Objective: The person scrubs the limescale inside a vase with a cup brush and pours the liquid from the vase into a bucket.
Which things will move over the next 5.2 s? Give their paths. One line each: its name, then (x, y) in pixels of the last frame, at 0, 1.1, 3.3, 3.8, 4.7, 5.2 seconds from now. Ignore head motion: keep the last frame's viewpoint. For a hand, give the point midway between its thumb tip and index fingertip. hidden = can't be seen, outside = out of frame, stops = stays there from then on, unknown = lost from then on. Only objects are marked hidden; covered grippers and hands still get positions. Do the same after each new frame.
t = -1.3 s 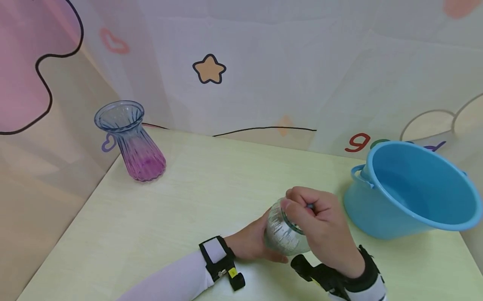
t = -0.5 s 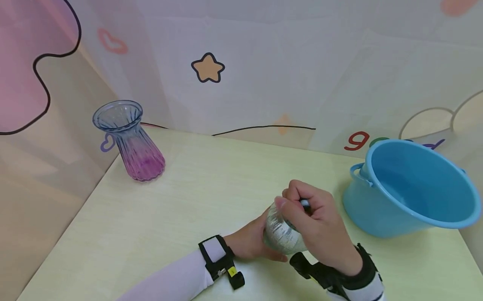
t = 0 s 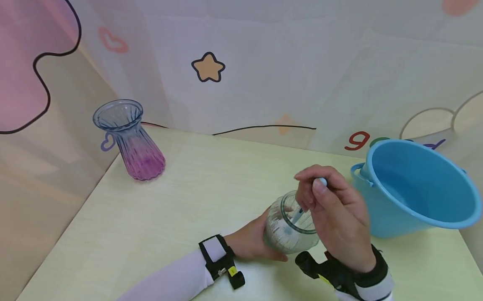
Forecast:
blue cup brush with white sponge head: (300, 213) (299, 218) hidden (314, 211) (309, 210) (306, 210)
right hand: (307, 180) (298, 189) unknown

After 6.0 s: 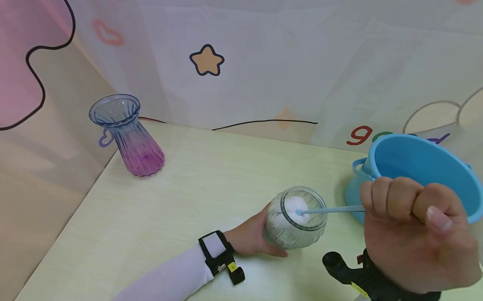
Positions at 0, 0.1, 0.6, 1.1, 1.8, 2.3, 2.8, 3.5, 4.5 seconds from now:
blue cup brush with white sponge head: (341, 209) (340, 210) (328, 213) (309, 221) (306, 218) (304, 215) (330, 212) (325, 209) (301, 215)
right hand: (415, 219) (414, 217) (388, 214) (350, 218) (310, 201) (331, 193) (388, 190) (376, 182) (302, 186)

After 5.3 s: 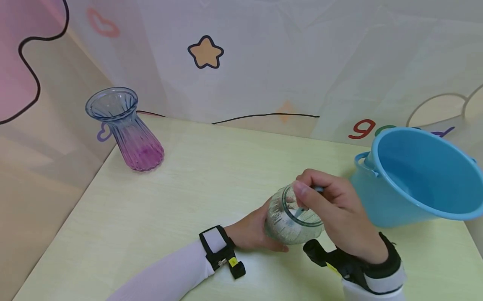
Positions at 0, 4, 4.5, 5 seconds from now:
blue cup brush with white sponge head: (300, 212) (389, 210) (358, 189) (350, 184)
right hand: (298, 192) (444, 216) (384, 198) (366, 187)

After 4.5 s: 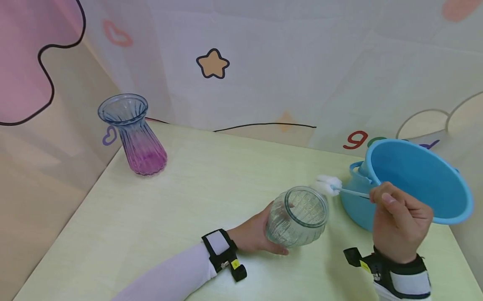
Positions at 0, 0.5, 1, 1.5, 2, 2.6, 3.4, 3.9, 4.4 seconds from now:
blue cup brush with white sponge head: (355, 193) (347, 188) (345, 191) (346, 197) (346, 199) (344, 207) (337, 214) (337, 215) (320, 188)
right hand: (378, 201) (361, 191) (362, 206) (364, 217) (357, 211) (356, 222) (345, 236) (343, 235) (315, 222)

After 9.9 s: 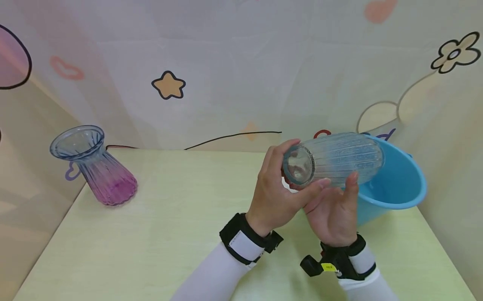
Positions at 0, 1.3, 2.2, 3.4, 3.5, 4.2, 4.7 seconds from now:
left hand: (311, 163) (307, 157) (304, 156) (303, 156) (303, 156) (299, 157) (296, 167)
right hand: (335, 162) (332, 164) (324, 168) (321, 170) (321, 170) (324, 165) (321, 164)

